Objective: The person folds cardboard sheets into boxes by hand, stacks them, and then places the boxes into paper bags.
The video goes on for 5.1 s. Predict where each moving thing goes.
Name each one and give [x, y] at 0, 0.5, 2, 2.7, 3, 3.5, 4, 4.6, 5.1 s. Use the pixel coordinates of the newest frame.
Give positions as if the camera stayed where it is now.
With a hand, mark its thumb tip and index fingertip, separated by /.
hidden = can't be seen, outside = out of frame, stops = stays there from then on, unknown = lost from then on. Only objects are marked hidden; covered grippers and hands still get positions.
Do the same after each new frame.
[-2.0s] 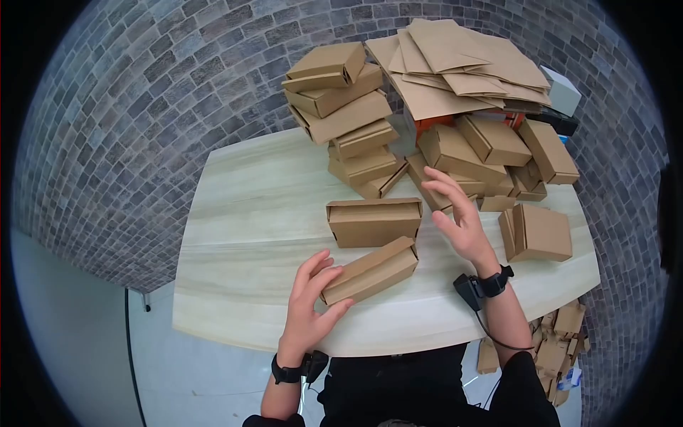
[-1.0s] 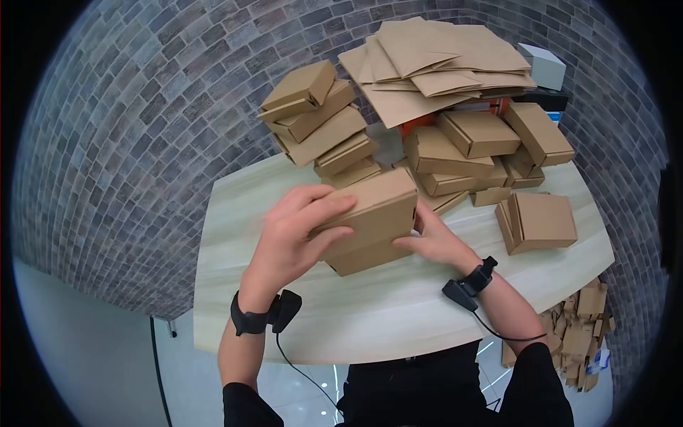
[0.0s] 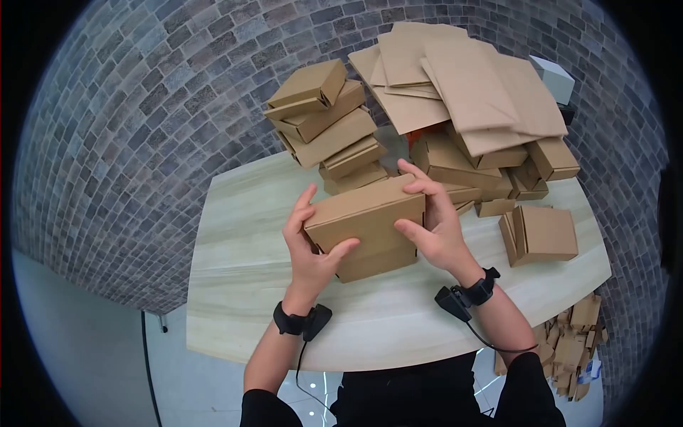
small brown cardboard box: [365, 217] [352, 218] [356, 259] [376, 275] [383, 271] [379, 272] [267, 226] [291, 178] [291, 178]
small brown cardboard box with loose flaps: [376, 262] [373, 264] [380, 220] [367, 242] [378, 239] [371, 239] [238, 221] [282, 208] [282, 208]
brown paper bag: [525, 107] [525, 107] [503, 296] [505, 296] [506, 296] [505, 295] [507, 297] [500, 312] [465, 348]
left hand: [356, 240]/[318, 202] [357, 252]/[323, 218] [338, 287]/[306, 238] [361, 298]/[333, 247] [362, 296]/[351, 258] [361, 292]/[342, 253] [240, 235]/[242, 228] [404, 312]/[407, 302] [390, 335]/[402, 321]
right hand: [397, 227]/[404, 189] [399, 231]/[400, 187] [506, 300]/[510, 286] unknown

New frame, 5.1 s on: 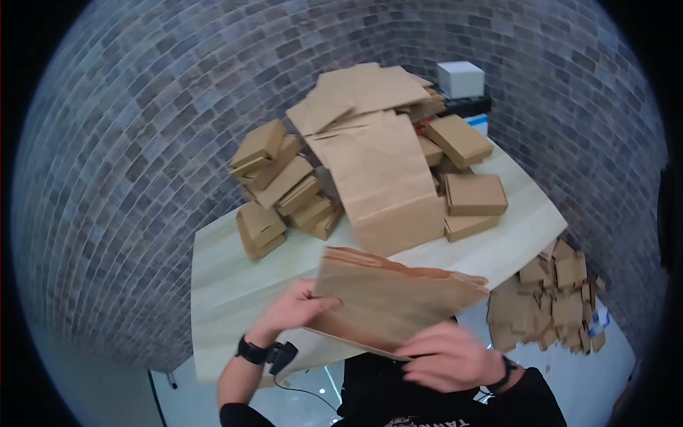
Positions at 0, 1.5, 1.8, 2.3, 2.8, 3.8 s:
brown paper bag: [393, 301] [171, 336] [181, 354] [177, 313] [190, 291] [190, 291]
small brown cardboard box: [258, 147] [258, 147] [258, 147] [258, 147] [258, 147] [229, 129]
left hand: [338, 304]/[346, 295] [175, 345]/[167, 326] [202, 342]/[193, 321] [166, 322]/[170, 295] [138, 283]/[137, 271] [125, 300]/[112, 283]
right hand: [408, 377]/[412, 365] [168, 367]/[154, 349] [184, 383]/[159, 360] [174, 261]/[176, 272] [234, 219]/[238, 218] [233, 134]/[204, 119]

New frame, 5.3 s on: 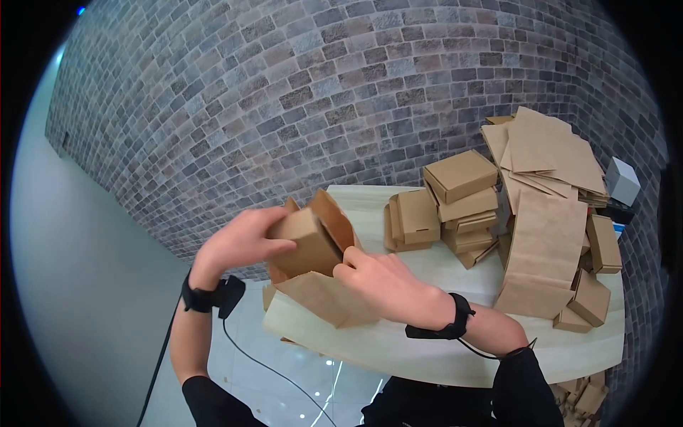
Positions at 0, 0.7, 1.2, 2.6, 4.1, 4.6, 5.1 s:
brown paper bag: [326, 286] [464, 295] [522, 295] [514, 274] [316, 206] [333, 196] [333, 196]
small brown cardboard box: [305, 241] [442, 322] [484, 324] [472, 293] hidden hidden hidden
small brown cardboard box: [460, 176] [460, 176] [458, 170] [475, 321] hidden hidden hidden
left hand: [290, 245]/[287, 222] [366, 194]/[365, 187] [454, 191]/[442, 157] [364, 210]/[362, 211] [317, 259]/[316, 256] [350, 277]/[352, 276] [524, 253]/[521, 250]
right hand: [357, 283]/[354, 276] [499, 353]/[495, 344] [518, 364]/[522, 355] [531, 347]/[539, 336] [366, 294]/[367, 275] [502, 306]/[496, 305] [565, 276]/[573, 263]

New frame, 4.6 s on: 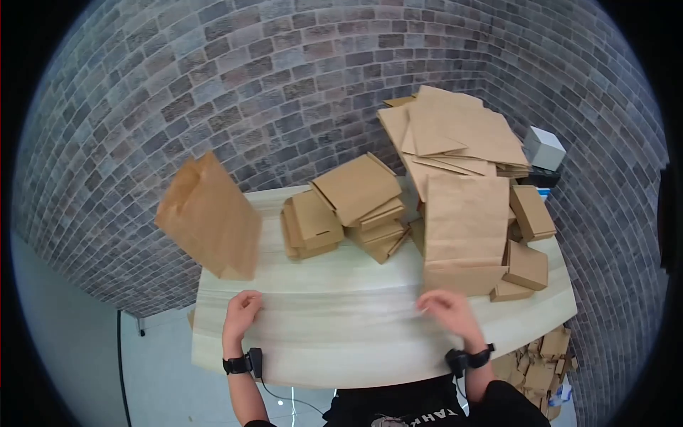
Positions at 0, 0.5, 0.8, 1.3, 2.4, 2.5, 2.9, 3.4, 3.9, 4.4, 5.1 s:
brown paper bag: [465, 234] [462, 243] [470, 258] [421, 306] [413, 323] [410, 329] [419, 337] [405, 333] [404, 338] [436, 351] [446, 348]
small brown cardboard box: [357, 188] [357, 188] [357, 188] [357, 188] [383, 296] [385, 295] [395, 294] [390, 283] [376, 368] [419, 365] [438, 363]
small brown cardboard box: [378, 215] [378, 215] [378, 215] [378, 215] [378, 215] [378, 215] [378, 215] [378, 215] [378, 215] [378, 215] [384, 177]
left hand: [258, 299]/[259, 296] [442, 241]/[439, 237] [434, 269]/[435, 260] [330, 248]/[330, 234] [349, 323]/[361, 249] [352, 334]/[377, 263] [372, 326]/[384, 274] [362, 304]/[373, 271] [347, 362]/[375, 316] [350, 208]/[342, 189] [328, 223]/[325, 164]
right hand: [429, 300]/[422, 300] [494, 255]/[501, 240] [521, 251]/[536, 227] [460, 309]/[460, 306] [441, 322]/[437, 310] [440, 324]/[437, 315] [449, 336]/[447, 329] [446, 357]/[441, 357] [450, 366]/[448, 361] [482, 381]/[477, 373] [489, 372]/[488, 366]

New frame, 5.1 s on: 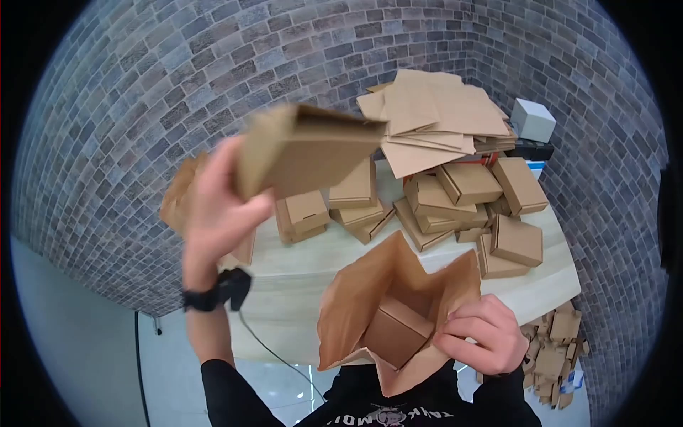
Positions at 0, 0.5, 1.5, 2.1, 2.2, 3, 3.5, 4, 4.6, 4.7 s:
small brown cardboard box: [305, 211] [305, 211] [305, 211] [305, 211] [305, 211] [290, 198] [290, 204] [309, 262] [381, 269] [381, 269]
small brown cardboard box with loose flaps: [296, 233] [296, 233] [296, 233] [296, 233] [296, 233] [296, 233] [296, 233] [296, 233] [296, 233] [268, 241]
brown paper bag: [397, 314] [411, 343] [416, 307] [275, 303] [251, 314] [231, 290] [229, 293] [228, 287] [229, 282] [229, 281]
small brown cardboard box: [307, 149] [379, 312] [392, 318] hidden hidden hidden hidden hidden hidden hidden
left hand: [270, 194]/[264, 147] [320, 314]/[353, 275] [295, 199]/[292, 196] [305, 358]/[285, 331] [289, 356]/[270, 336] [243, 343]/[241, 337] [242, 346]/[242, 342] [242, 342]/[242, 339] [245, 337]/[241, 330] [246, 338]/[240, 330]
right hand: [449, 345]/[442, 336] [455, 356]/[453, 344] [457, 348]/[455, 337] [274, 331]/[258, 325] [251, 334]/[235, 330] [278, 231]/[296, 201] [290, 230]/[299, 207] [326, 298]/[330, 266] [336, 291]/[350, 259] [302, 263]/[317, 236]

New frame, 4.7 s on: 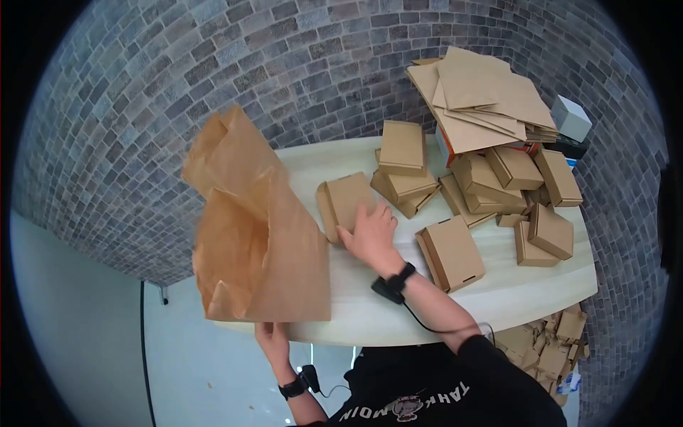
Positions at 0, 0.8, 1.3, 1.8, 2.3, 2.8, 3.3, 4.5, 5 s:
small brown cardboard box with loose flaps: [347, 204] [438, 267] [449, 252] [448, 241] [450, 248] [452, 246] [381, 268] [384, 281] [381, 277]
brown paper bag: [263, 252] [314, 207] [292, 165] stops
left hand: [277, 316]/[271, 306] [309, 275]/[307, 269] [292, 220]/[289, 219] [447, 304]/[440, 290] [443, 295]/[447, 284] [433, 285]/[431, 254] [360, 294]/[343, 269] [358, 290]/[338, 262] [342, 279]/[328, 257]
right hand: [347, 234]/[365, 206] [445, 303]/[452, 266] [495, 285]/[478, 262] [490, 270]/[470, 247] [475, 274]/[456, 251] [439, 271]/[447, 249] [426, 277]/[444, 247] [408, 270]/[405, 247] [409, 270]/[404, 247]

